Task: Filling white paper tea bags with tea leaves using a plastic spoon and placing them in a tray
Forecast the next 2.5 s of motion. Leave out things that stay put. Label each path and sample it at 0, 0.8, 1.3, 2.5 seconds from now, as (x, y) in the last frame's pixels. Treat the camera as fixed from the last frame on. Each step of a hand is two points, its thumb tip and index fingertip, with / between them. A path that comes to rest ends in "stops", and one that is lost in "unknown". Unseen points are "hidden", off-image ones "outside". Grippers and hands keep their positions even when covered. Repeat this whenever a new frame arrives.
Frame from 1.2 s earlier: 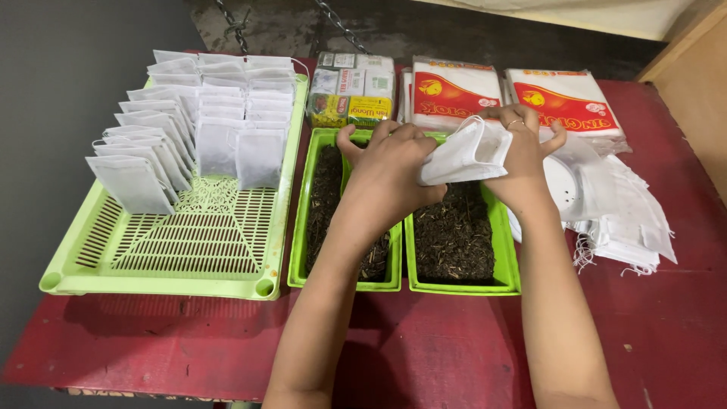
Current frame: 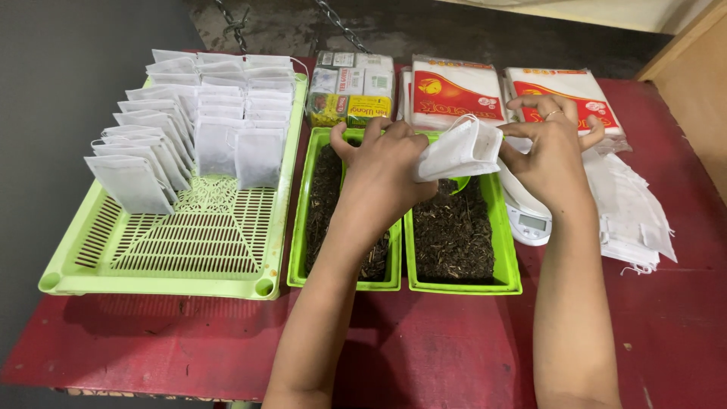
white paper tea bag: (461, 152) (431, 160) (440, 161) (431, 122)
green plastic spoon: (459, 183) (540, 129) (521, 128) (457, 184)
left hand: (426, 188)/(421, 161) (384, 183)/(386, 176) (414, 194)/(399, 185) (429, 158)/(404, 154)
right hand: (495, 149)/(491, 141) (611, 93)/(610, 98) (583, 98)/(582, 103) (490, 164)/(491, 165)

